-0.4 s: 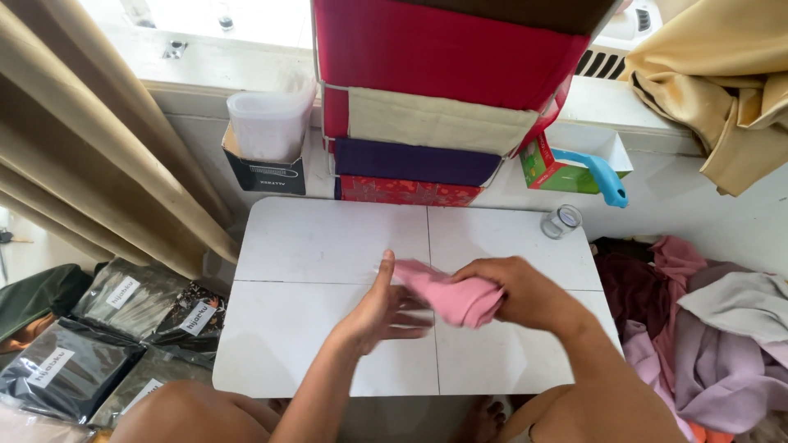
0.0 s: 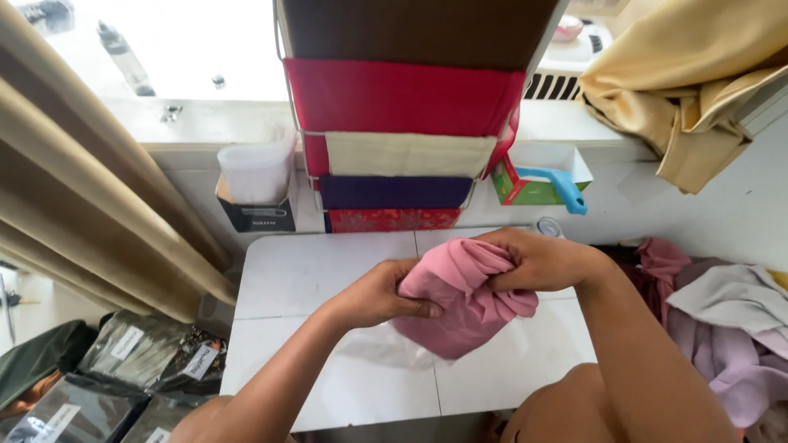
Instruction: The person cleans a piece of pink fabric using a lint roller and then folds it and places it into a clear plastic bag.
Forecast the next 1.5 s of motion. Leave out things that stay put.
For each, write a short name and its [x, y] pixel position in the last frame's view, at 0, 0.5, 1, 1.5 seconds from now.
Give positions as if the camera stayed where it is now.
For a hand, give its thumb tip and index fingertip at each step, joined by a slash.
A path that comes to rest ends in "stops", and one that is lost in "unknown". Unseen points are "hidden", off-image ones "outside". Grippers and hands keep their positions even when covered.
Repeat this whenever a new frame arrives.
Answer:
pink fabric: [464, 295] [433, 269] [417, 295] [435, 269]
clear plastic bag: [419, 335] [403, 317] [388, 333] [421, 291]
left hand: [441, 317]/[444, 266] [420, 291]/[421, 287] [407, 307]/[412, 299] [416, 284]/[423, 273]
right hand: [487, 291]/[462, 278] [453, 271]/[454, 252] [447, 284]/[434, 269] [447, 262]/[440, 254]

